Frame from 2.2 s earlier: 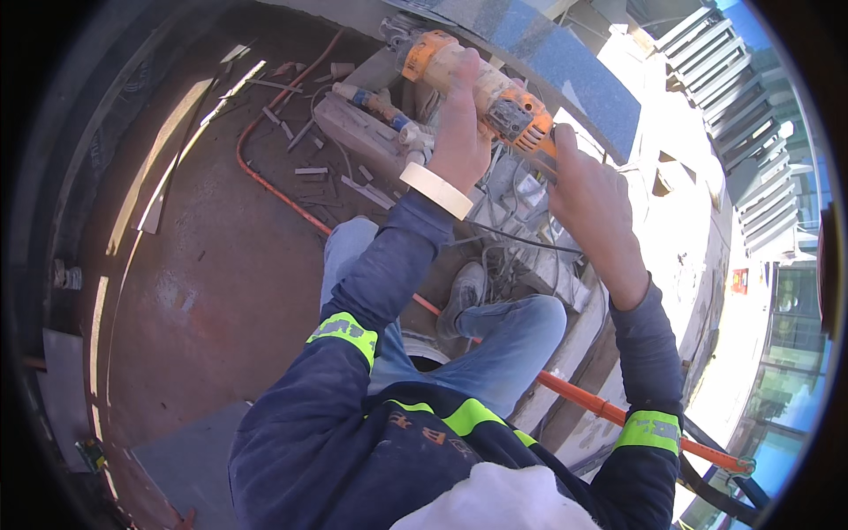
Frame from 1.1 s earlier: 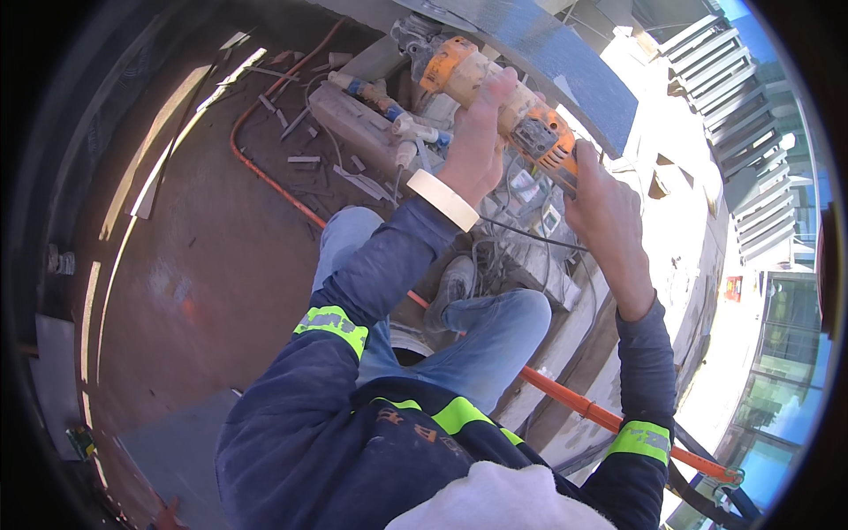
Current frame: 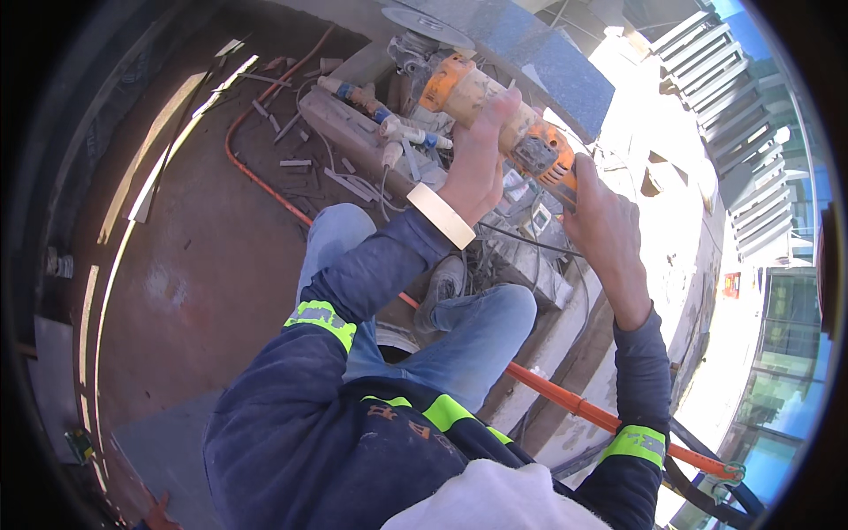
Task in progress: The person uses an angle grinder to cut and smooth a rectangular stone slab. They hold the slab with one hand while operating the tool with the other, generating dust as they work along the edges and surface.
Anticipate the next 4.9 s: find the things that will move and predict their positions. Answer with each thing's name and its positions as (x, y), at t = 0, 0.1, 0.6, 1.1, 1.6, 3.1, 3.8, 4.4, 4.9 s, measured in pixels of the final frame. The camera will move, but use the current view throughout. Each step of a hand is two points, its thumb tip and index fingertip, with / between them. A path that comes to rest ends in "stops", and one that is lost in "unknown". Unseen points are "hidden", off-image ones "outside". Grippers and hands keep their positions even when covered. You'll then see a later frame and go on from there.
orange angle grinder: (498, 115) (495, 108) (471, 88) (462, 79) (506, 121) (501, 111) (508, 115) (481, 94) (467, 82)
left hand: (509, 93)/(511, 96) (505, 86)/(508, 89) (478, 65)/(483, 68) (456, 56)/(473, 60) (507, 96)/(521, 102) (506, 87)/(507, 86) (512, 94)/(521, 93) (489, 71)/(494, 71) (471, 58)/(478, 61)
right hand: (575, 204)/(578, 166) (573, 197)/(575, 157) (555, 172)/(554, 137) (548, 169)/(549, 131) (580, 213)/(586, 177) (580, 203)/(582, 163) (582, 200)/(586, 162) (563, 176)/(563, 139) (553, 167)/(552, 136)

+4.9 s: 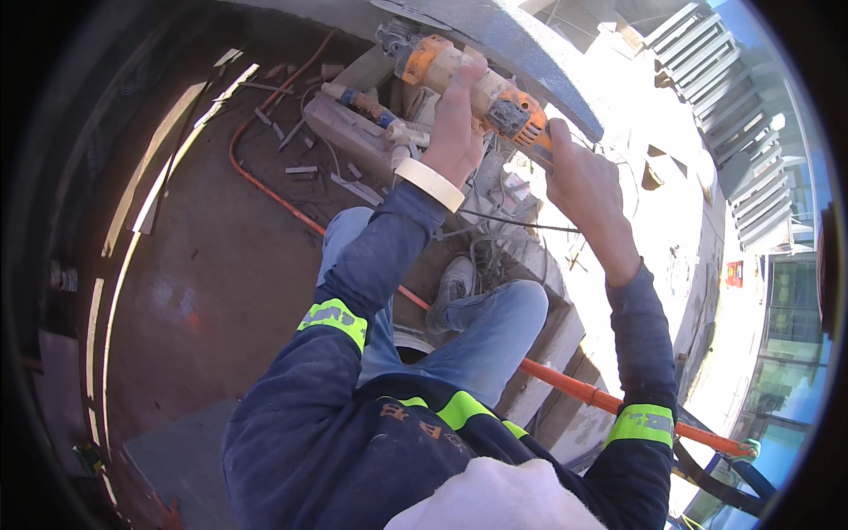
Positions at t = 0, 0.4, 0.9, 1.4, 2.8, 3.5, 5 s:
orange angle grinder: (474, 87) (523, 127) (499, 107) (473, 85) (503, 113) (483, 93) (532, 142)
left hand: (480, 65)/(484, 67) (530, 106)/(529, 104) (507, 84)/(509, 84) (476, 61)/(481, 65) (510, 88)/(513, 87) (482, 68)/(492, 69) (538, 128)/(552, 124)
right hand: (559, 167)/(557, 138) (595, 210)/(597, 173) (577, 182)/(578, 153) (560, 165)/(558, 140) (577, 182)/(580, 154) (556, 167)/(553, 128) (603, 227)/(610, 175)

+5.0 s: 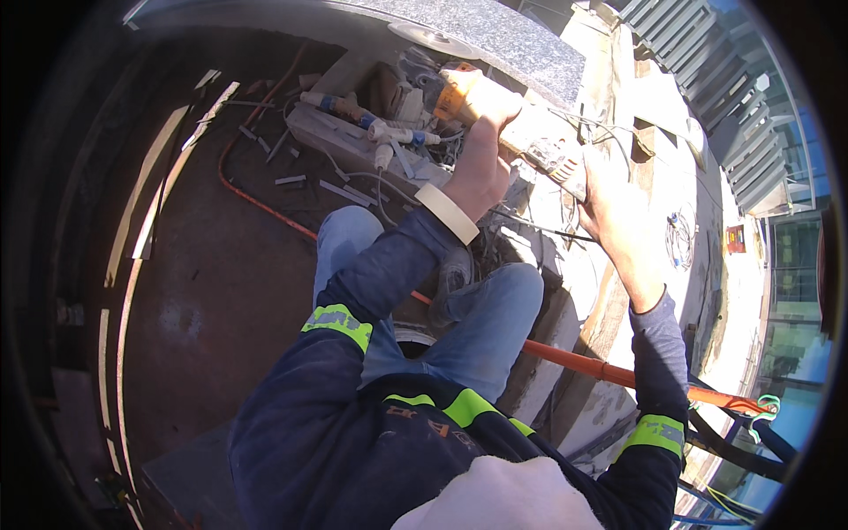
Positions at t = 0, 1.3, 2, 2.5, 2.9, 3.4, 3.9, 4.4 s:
orange angle grinder: (506, 123) (469, 95) (453, 80) (494, 124) (472, 110) (447, 100) (503, 134) (464, 107)
left hand: (509, 108)/(525, 103) (464, 71)/(477, 71) (448, 55)/(457, 56) (466, 79)/(484, 86) (456, 75)/(477, 82) (440, 76)/(456, 75) (502, 113)/(512, 109) (460, 84)/(471, 82)
right hand: (589, 200)/(589, 147) (558, 170)/(554, 119) (538, 154)/(536, 115) (561, 199)/(569, 173) (548, 181)/(553, 153) (536, 176)/(530, 153) (575, 210)/(579, 169) (549, 189)/(548, 156)

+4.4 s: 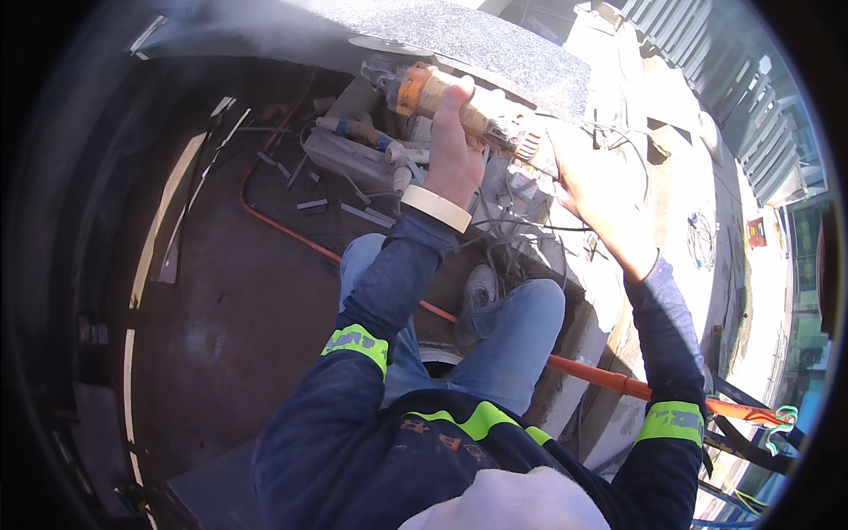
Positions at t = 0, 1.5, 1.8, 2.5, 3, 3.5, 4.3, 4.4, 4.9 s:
orange angle grinder: (469, 110) (480, 112) (525, 140) (485, 115) (498, 120) (530, 141) (494, 119) (486, 114) (502, 124)
left hand: (462, 87)/(474, 84) (476, 88)/(485, 88) (526, 118)/(530, 114) (480, 89)/(487, 89) (494, 94)/(500, 94) (531, 118)/(540, 119) (496, 93)/(501, 91) (484, 89)/(486, 86) (507, 105)/(513, 100)
right hand: (565, 188)/(560, 153) (575, 183)/(566, 138) (606, 218)/(603, 164) (576, 180)/(569, 138) (585, 195)/(581, 144) (608, 217)/(609, 160) (582, 189)/(575, 133) (576, 180)/(569, 131) (592, 195)/(585, 151)

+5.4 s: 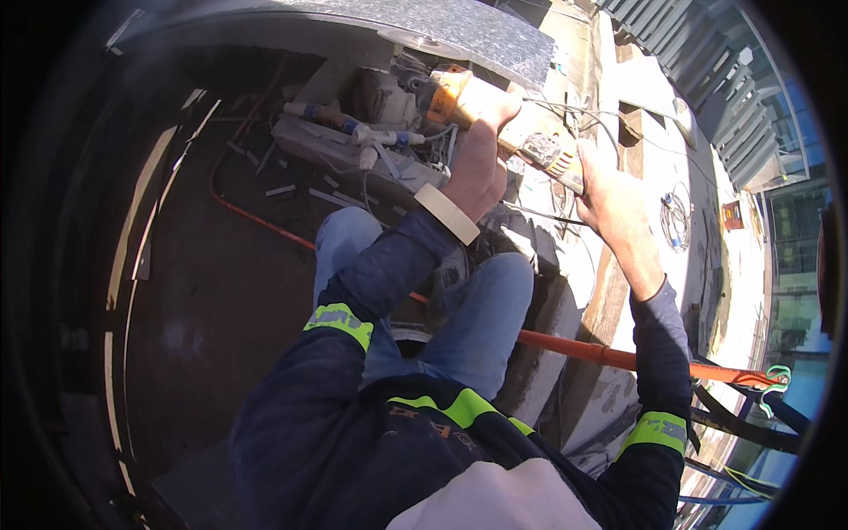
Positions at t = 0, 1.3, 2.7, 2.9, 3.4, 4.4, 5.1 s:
orange angle grinder: (504, 122) (505, 121) (500, 121) (505, 126) (459, 96) (446, 85) (471, 102)
left hand: (507, 100)/(517, 96) (510, 101)/(517, 94) (501, 95)/(506, 93) (509, 104)/(519, 104) (461, 73)/(465, 72) (446, 61)/(453, 59) (472, 78)/(475, 73)
right hand: (582, 191)/(579, 139) (582, 190)/(580, 139) (580, 190)/(577, 141) (589, 200)/(585, 148) (554, 163)/(547, 116) (542, 147)/(531, 106) (564, 167)/(554, 124)

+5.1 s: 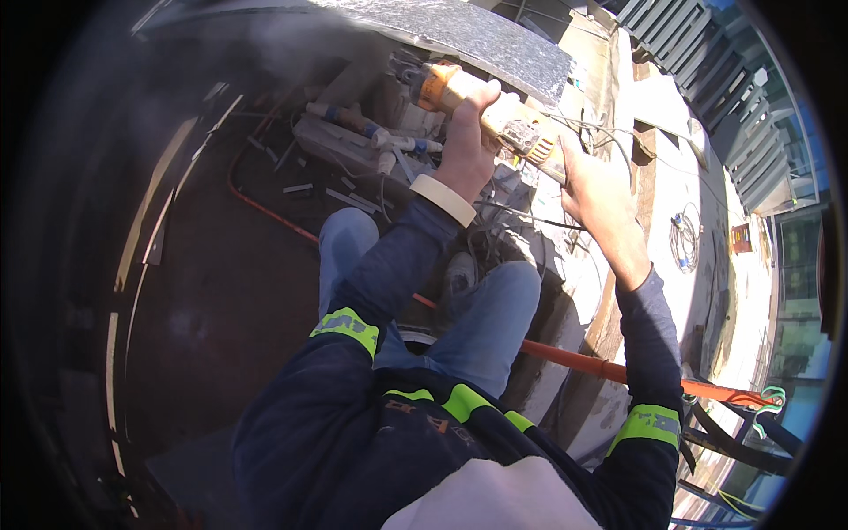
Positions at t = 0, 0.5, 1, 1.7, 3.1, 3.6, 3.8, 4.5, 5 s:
orange angle grinder: (486, 111) (481, 109) (494, 116) (516, 131) (497, 118) (510, 128) (523, 136) (489, 110) (523, 134)
left hand: (488, 89)/(491, 84) (486, 86)/(492, 85) (498, 94)/(503, 92) (519, 108)/(523, 104) (497, 97)/(502, 94) (511, 102)/(512, 100) (529, 111)/(531, 110) (490, 84)/(495, 84) (529, 109)/(532, 106)
right hand: (572, 178)/(564, 136) (572, 182)/(566, 139) (578, 186)/(573, 142) (594, 208)/(591, 159) (575, 193)/(573, 144) (588, 200)/(587, 161) (599, 213)/(600, 168) (574, 182)/(569, 142) (600, 208)/(599, 162)

